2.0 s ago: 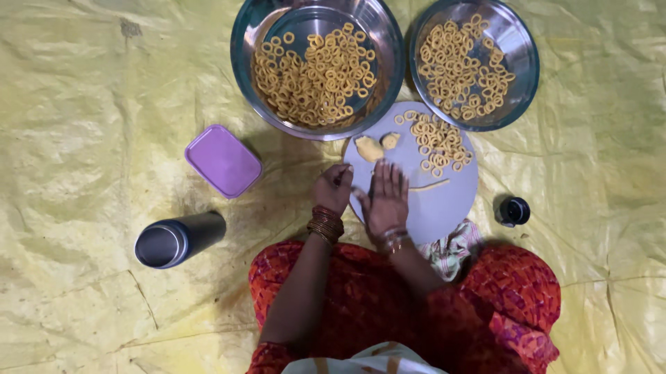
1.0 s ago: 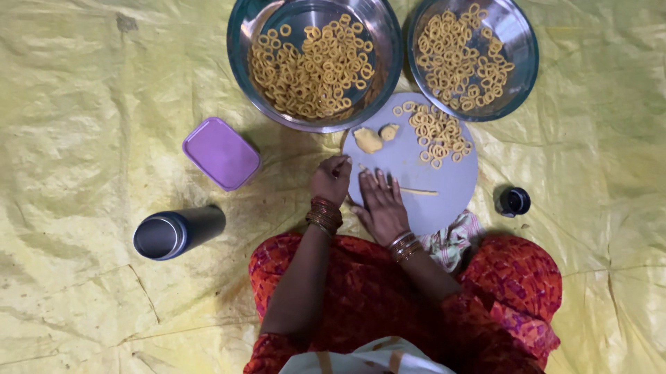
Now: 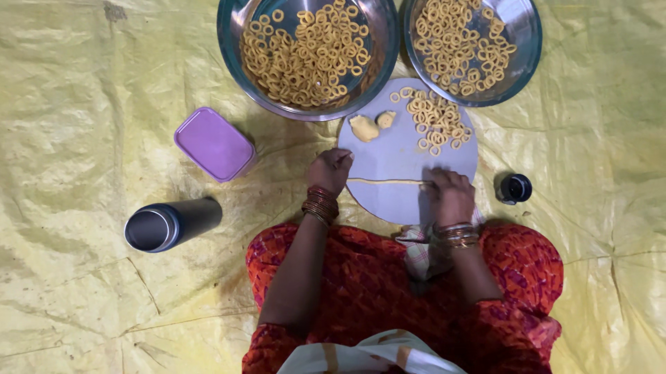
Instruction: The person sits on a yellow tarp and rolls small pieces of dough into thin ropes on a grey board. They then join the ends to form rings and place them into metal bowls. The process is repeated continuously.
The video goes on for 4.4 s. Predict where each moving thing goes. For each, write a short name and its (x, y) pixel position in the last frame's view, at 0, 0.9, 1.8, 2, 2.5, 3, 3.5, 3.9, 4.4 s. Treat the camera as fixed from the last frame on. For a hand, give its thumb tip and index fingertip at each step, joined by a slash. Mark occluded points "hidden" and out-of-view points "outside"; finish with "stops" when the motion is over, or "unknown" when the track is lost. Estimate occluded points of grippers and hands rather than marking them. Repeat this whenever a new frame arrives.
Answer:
thin dough rope: (391, 182) (404, 163) (408, 163) (406, 168) (409, 167) (405, 189) stops
right hand: (428, 187)/(431, 175) (358, 183)/(387, 146) (364, 173)/(397, 141) (363, 183)/(397, 151) (365, 179)/(399, 146) (376, 221)/(391, 188) (344, 213)/(363, 173) stops

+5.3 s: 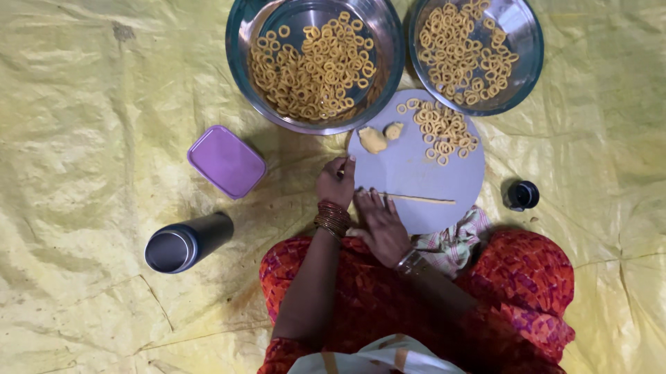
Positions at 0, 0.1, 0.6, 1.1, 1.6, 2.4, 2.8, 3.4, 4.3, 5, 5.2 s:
thin dough rope: (406, 197) (406, 199) (405, 205) (407, 199) (412, 190) (413, 171) (409, 186) (408, 192) (405, 178) (394, 182) (397, 185)
left hand: (353, 158)/(346, 160) (353, 157)/(346, 160) (353, 158)/(347, 161) (354, 159)/(348, 159) (354, 161)/(349, 160) (353, 161)/(348, 159) (352, 161)/(348, 160) (352, 162)/(348, 160) (359, 186)/(357, 171) (350, 181)/(347, 178) (364, 184)/(361, 172)
right hand: (354, 231)/(364, 193) (359, 229)/(371, 192) (349, 237)/(372, 194) (358, 229)/(385, 189) (370, 209)/(400, 174) (368, 195)/(395, 160) (375, 225)/(394, 189) (356, 217)/(382, 178) (378, 187)/(408, 156) (392, 192)/(402, 162) (382, 197)/(385, 179)

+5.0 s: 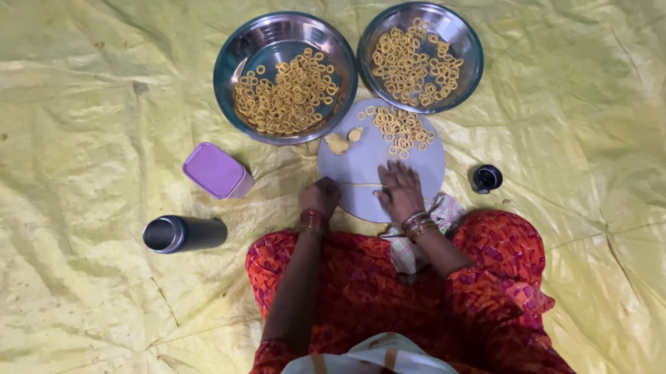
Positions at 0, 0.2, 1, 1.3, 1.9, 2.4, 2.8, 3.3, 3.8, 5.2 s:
thin dough rope: (377, 185) (381, 188) (391, 192) (391, 192) (391, 190) (390, 190) (390, 188) (387, 189) (382, 192) (375, 197)
small dough ring: hidden hidden hidden hidden hidden (357, 186) (360, 186) (363, 191) (389, 175) hidden
left hand: (339, 190)/(336, 187) (352, 191)/(349, 181) (351, 192)/(350, 179) (356, 193)/(355, 182) (357, 190)/(358, 181) (353, 192)/(349, 180) (354, 193)/(350, 180) (351, 194)/(350, 180) (354, 192)/(355, 192) (364, 194)/(365, 191)
right hand: (375, 193)/(380, 166) (367, 199)/(367, 183) (359, 198)/(357, 191) (361, 196)/(360, 192) (366, 189)/(362, 188) (369, 190)/(361, 181) (370, 188)/(363, 178) (369, 186)/(363, 187) (390, 180)/(388, 168) (369, 197)/(366, 192)

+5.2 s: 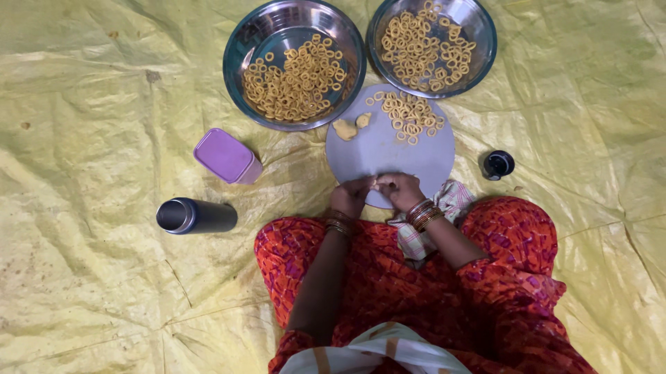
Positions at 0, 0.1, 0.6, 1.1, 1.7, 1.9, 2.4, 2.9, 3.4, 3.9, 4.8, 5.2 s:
thin dough rope: (383, 187) (383, 187) (384, 185) (382, 184) (389, 186) (387, 184) (382, 168) (387, 169) (386, 175) (387, 172) (389, 166) (389, 166)
small dough ring: hidden hidden (380, 179) (376, 180) (399, 132) (384, 133) stops
left hand: (371, 184)/(372, 181) (372, 183)/(371, 183) (362, 183)/(364, 173) (359, 184)/(357, 173) (368, 189)/(365, 178) (370, 186)/(368, 184) (343, 180)/(346, 166) (339, 183)/(341, 165) stops
right hand: (377, 188)/(374, 183) (377, 187)/(374, 183) (383, 179)/(378, 176) (381, 181)/(371, 168) (409, 146)/(405, 119) (407, 162)/(402, 140) (358, 187)/(376, 152) (359, 185)/(376, 150) (361, 203)/(372, 166) (364, 199)/(385, 163) (370, 181)/(394, 147) (372, 180)/(395, 147)

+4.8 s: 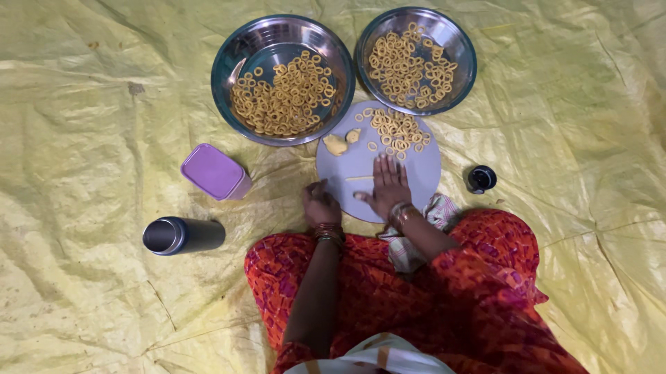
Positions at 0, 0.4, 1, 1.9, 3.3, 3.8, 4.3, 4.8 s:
thin dough rope: (375, 178) (374, 178) (376, 179) (377, 183) (377, 179) (378, 181) (377, 194) (386, 191)
left hand: (325, 197)/(326, 181) (325, 196)/(326, 182) (325, 195)/(326, 182) (319, 196)/(319, 182) (318, 196)/(318, 183) (325, 195)/(322, 183) (339, 196)/(338, 191) (359, 196)/(359, 195)
right hand: (356, 193)/(379, 159) (359, 192)/(380, 159) (361, 197)/(384, 161) (338, 205)/(346, 169) (346, 195)/(363, 162) (345, 193)/(364, 159) (369, 221)/(369, 201) (398, 217)/(410, 205)

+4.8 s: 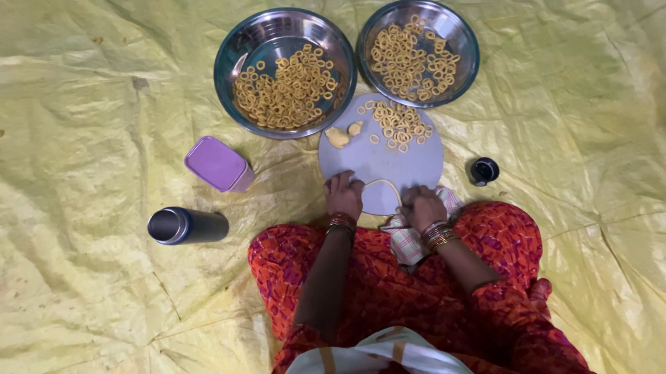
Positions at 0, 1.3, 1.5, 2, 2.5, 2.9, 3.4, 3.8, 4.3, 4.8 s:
thin dough rope: (387, 182) (374, 171) (371, 178) (371, 182) (375, 168) (376, 169) (378, 169) (375, 180) (376, 168) (380, 166)
left hand: (360, 187)/(361, 186) (332, 185)/(331, 167) (334, 185)/(335, 168) (334, 183)/(337, 178) (330, 183)/(330, 171) (334, 183)/(333, 170) (334, 183)/(334, 170) (345, 188)/(340, 182) (336, 184)/(335, 177) (335, 181)/(335, 176)
right hand: (400, 208)/(412, 196) (356, 190)/(377, 155) (359, 208)/(374, 172) (368, 209)/(375, 181) (362, 191)/(383, 159) (364, 189)/(384, 158) (367, 184)/(390, 153) (387, 197)/(389, 177) (366, 192)/(387, 159) (374, 186)/(396, 155)

